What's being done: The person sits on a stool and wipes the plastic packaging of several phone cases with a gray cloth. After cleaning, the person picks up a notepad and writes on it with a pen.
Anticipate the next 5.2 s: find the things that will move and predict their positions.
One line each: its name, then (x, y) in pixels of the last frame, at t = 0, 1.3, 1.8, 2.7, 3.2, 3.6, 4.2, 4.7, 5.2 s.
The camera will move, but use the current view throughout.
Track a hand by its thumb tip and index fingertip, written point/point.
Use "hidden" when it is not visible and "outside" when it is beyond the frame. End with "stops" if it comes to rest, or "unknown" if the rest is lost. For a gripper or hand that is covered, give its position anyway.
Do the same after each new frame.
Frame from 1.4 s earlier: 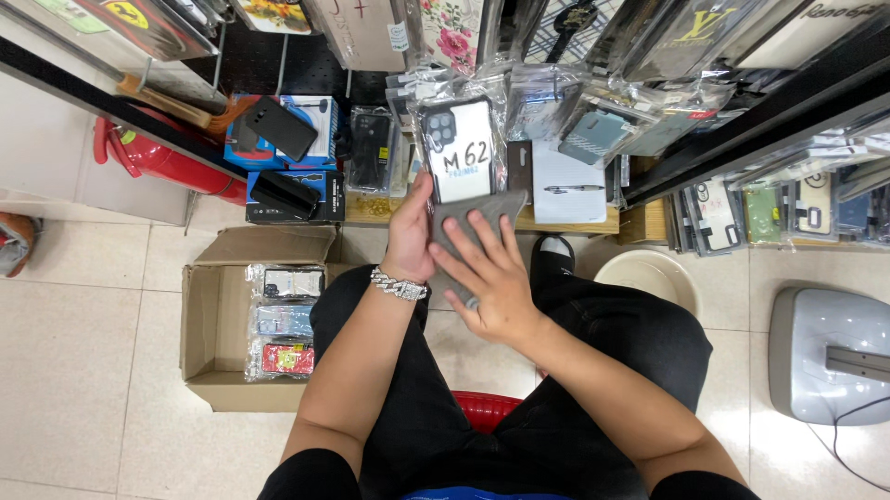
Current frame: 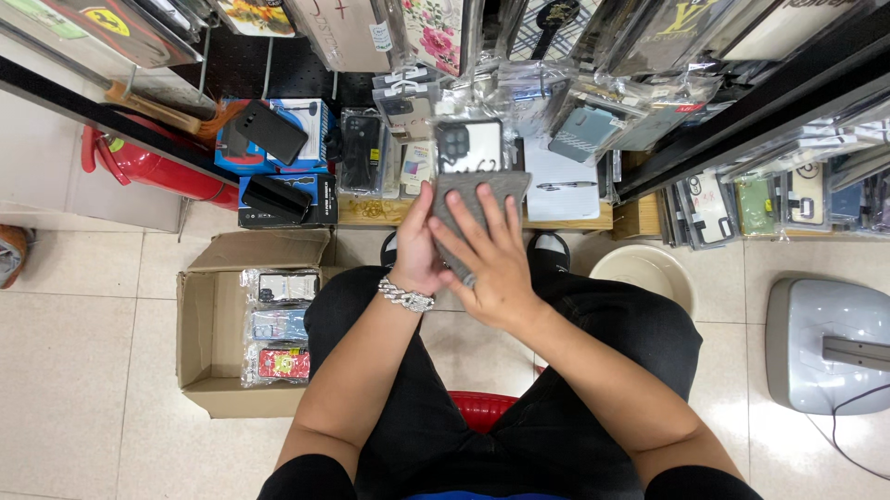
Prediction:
M62 phone case in clear plastic packaging: (473, 181) (431, 163) (419, 172) (434, 152) (452, 163) (467, 174) (440, 162) (471, 159) (473, 150)
gray cloth: (480, 215) (542, 206) (498, 235) (549, 184) (540, 206) (550, 205) (522, 219) (542, 218) (561, 204)
left hand: (424, 182)/(462, 183) (455, 206)/(450, 184) (460, 198)/(446, 166) (469, 189)/(453, 151) (488, 200)/(477, 171) (504, 206)/(493, 183) (465, 194)/(453, 173) (486, 179)/(483, 182) (496, 199)/(490, 169)
right hand: (438, 284)/(428, 227) (599, 199)/(557, 176) (516, 200)/(507, 183) (580, 149)/(550, 147) (580, 169)/(543, 151) (572, 178)/(554, 155) (558, 191)/(524, 191) (564, 172)/(541, 170) (531, 193)/(550, 173)

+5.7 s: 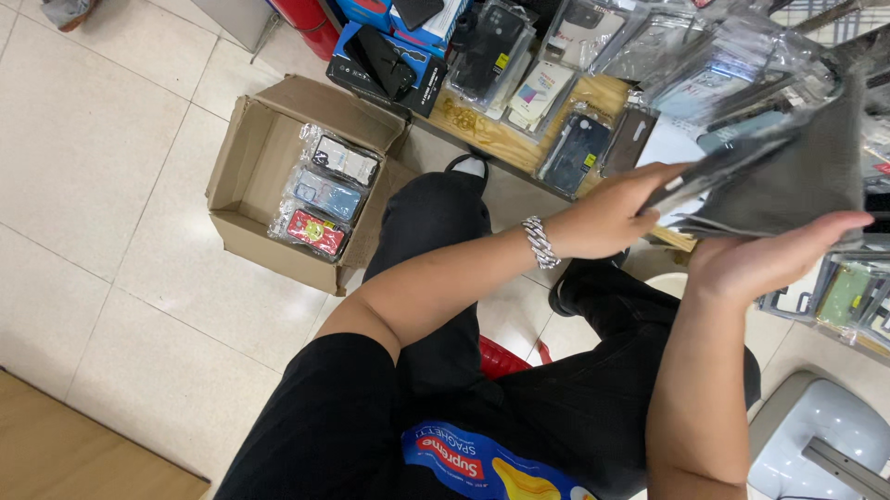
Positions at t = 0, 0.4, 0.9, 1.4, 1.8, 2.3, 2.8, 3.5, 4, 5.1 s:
M62 phone case in clear plastic packaging: (726, 160) (673, 138) (644, 114) (656, 145) (616, 87) (660, 194) (645, 150) (614, 124) (643, 210) (587, 115)
gray cloth: (793, 178) (670, 198) (723, 179) (693, 197) (607, 205) (736, 176) (651, 176) (685, 204) (709, 188) (636, 231)
left hand: (656, 217)/(700, 172) (647, 196)/(659, 166) (630, 182)/(622, 82) (631, 206)/(647, 123) (612, 149)/(603, 62) (619, 245)/(664, 170) (603, 162)/(634, 118) (595, 109)/(617, 97) (627, 165)/(662, 180) (588, 97)/(599, 74)
right hand: (858, 230)/(837, 183) (686, 180)/(689, 172) (774, 154)/(752, 167) (685, 187)/(646, 192) (647, 175)/(624, 184) (665, 220)/(718, 144) (573, 235)/(584, 174) (771, 211)/(737, 190) (622, 229)/(670, 160) (700, 243)/(684, 214)

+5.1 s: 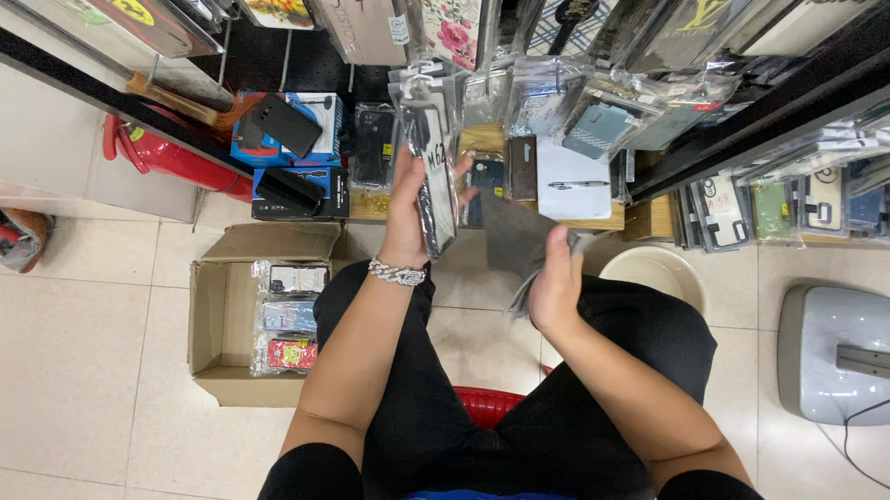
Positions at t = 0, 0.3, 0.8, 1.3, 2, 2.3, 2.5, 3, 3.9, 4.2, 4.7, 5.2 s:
M62 phone case in clear plastic packaging: (432, 174) (446, 178) (500, 242) (461, 191) (515, 250) (508, 242) (482, 204) (484, 182) (485, 195) (433, 160) (510, 224) (496, 235)
gray cloth: (520, 243) (461, 270) (519, 212) (494, 239) (558, 190) (560, 193) (571, 185) (492, 218) (569, 177) (484, 215) (562, 186) (517, 196)
left hand: (419, 163)/(431, 140) (433, 167)/(444, 152) (500, 221)/(504, 187) (453, 171)/(451, 147) (518, 227)/(529, 197) (535, 251)/(542, 208) (476, 208)/(493, 189) (442, 185)/(482, 186) (487, 217)/(483, 174) (432, 172)/(422, 139) (513, 250)/(514, 203) (506, 228)/(522, 205)
right hand: (567, 232)/(553, 213) (460, 344)/(432, 281) (511, 257)/(501, 206) (488, 293)/(467, 240) (561, 229)/(543, 172) (585, 201)/(561, 153) (592, 210)/(570, 152) (453, 280)/(448, 224) (577, 175)/(562, 158) (470, 259)/(473, 214) (564, 206)/(560, 156) (483, 258)/(474, 208)

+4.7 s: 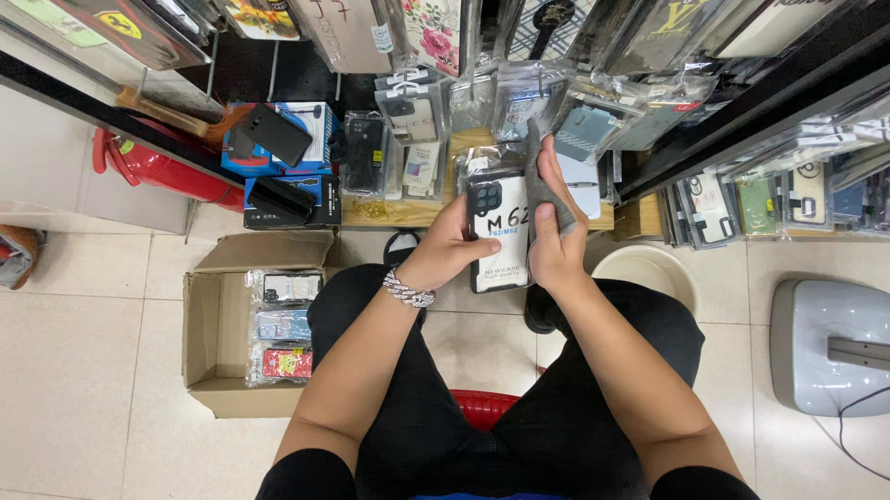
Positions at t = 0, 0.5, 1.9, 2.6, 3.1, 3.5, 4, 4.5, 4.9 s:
M62 phone case in clear plastic packaging: (498, 226) (484, 237) (476, 227) (481, 210) (479, 217) (484, 237) (476, 246) (474, 248) (478, 257)
gray cloth: (545, 187) (502, 198) (487, 206) (500, 209) (510, 203) (532, 213) (490, 211) (493, 213) (508, 203)
left hand: (502, 251)/(501, 206) (494, 231)/(509, 208) (478, 222)/(491, 207) (479, 225)/(490, 199) (487, 222)/(491, 189) (498, 231)/(499, 197) (503, 235)/(505, 188) (496, 254)/(502, 213) (498, 242)/(504, 209)
right hand: (548, 207)/(543, 158) (471, 259)/(461, 211) (474, 257)/(467, 221) (498, 230)/(485, 210) (510, 220)/(496, 206) (544, 183)/(519, 187) (474, 276)/(459, 217) (464, 269)/(448, 221) (501, 215)/(501, 179)

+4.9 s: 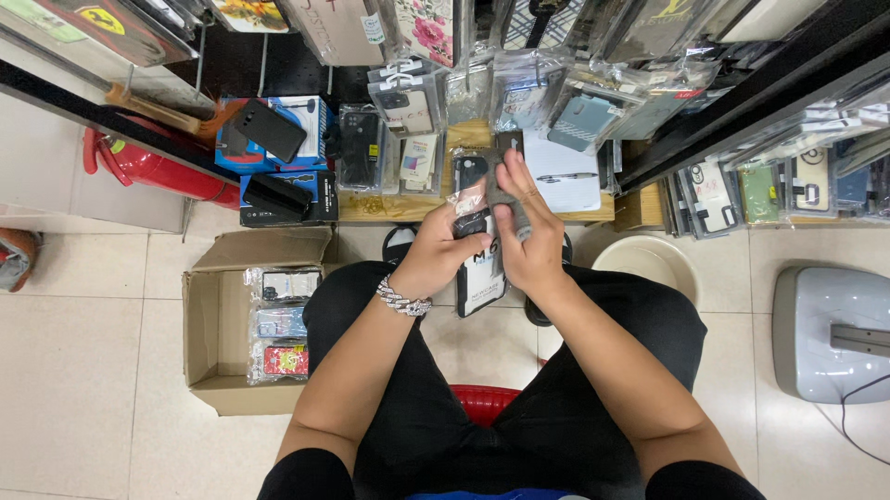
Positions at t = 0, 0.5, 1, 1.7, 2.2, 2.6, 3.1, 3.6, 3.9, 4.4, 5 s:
M62 phone case in clear plastic packaging: (477, 253) (475, 241) (469, 258) (455, 225) (498, 230) (477, 222) (487, 244) (477, 244) (480, 245) (487, 251) (402, 202)
gray cloth: (508, 197) (530, 184) (493, 198) (538, 190) (512, 193) (532, 196) (511, 193) (531, 192) (507, 189) (510, 184) (489, 262)
left hand: (497, 237)/(503, 203) (484, 224)/(486, 174) (492, 241)/(505, 227) (463, 215)/(459, 156) (498, 236)/(501, 182) (481, 228)/(482, 164) (492, 244)/(496, 176) (478, 232)/(475, 169) (493, 233)/(480, 171) (499, 239)/(492, 176) (371, 166)/(344, 113)
right hand: (500, 210)/(499, 173) (549, 176)/(528, 165) (480, 247)/(462, 209) (563, 169)/(572, 189) (514, 195)/(500, 174) (550, 144)/(576, 180) (511, 207)/(507, 170) (547, 164)/(529, 166) (504, 207)/(503, 169) (511, 204)/(519, 162) (459, 233)/(461, 258)

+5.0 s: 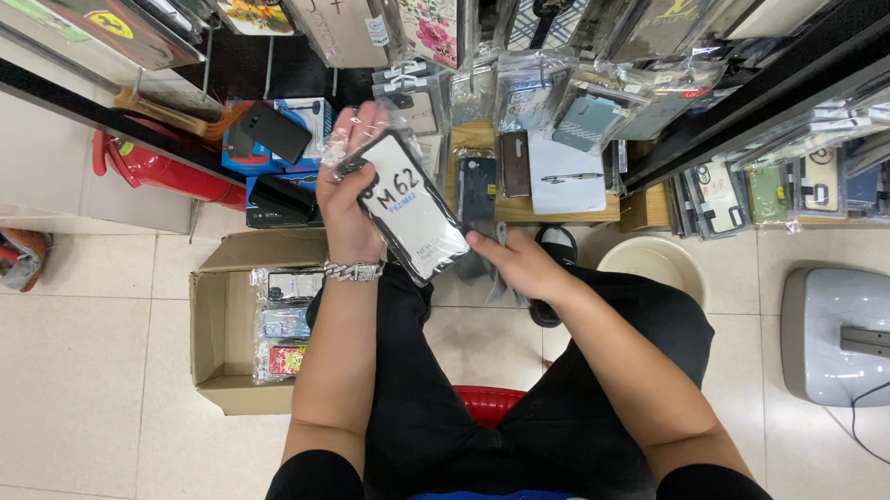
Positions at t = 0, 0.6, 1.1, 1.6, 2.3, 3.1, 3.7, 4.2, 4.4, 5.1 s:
M62 phone case in clear plastic packaging: (406, 204) (442, 178) (457, 188) (516, 239) (452, 182) (475, 193) (476, 191) (500, 202) (458, 175) (492, 217)
gray cloth: (494, 264) (512, 230) (471, 226) (535, 184) (460, 236) (550, 186) (523, 201) (563, 174) (523, 191) (517, 183)
left hand: (376, 169)/(349, 117) (426, 159)/(376, 150) (433, 168)/(471, 166) (527, 262)/(533, 213) (421, 186)/(439, 173) (447, 198)/(452, 162) (452, 198)/(443, 145) (466, 202)/(463, 154) (429, 176)/(418, 134) (456, 207)/(487, 175)
right hand: (464, 235)/(466, 260) (487, 218)/(493, 205) (439, 289)/(427, 232) (536, 199)/(539, 143) (429, 296)/(421, 240) (566, 150)/(563, 160) (521, 222)/(515, 172) (574, 184)/(564, 144) (501, 260)/(494, 196) (480, 241)/(483, 178)

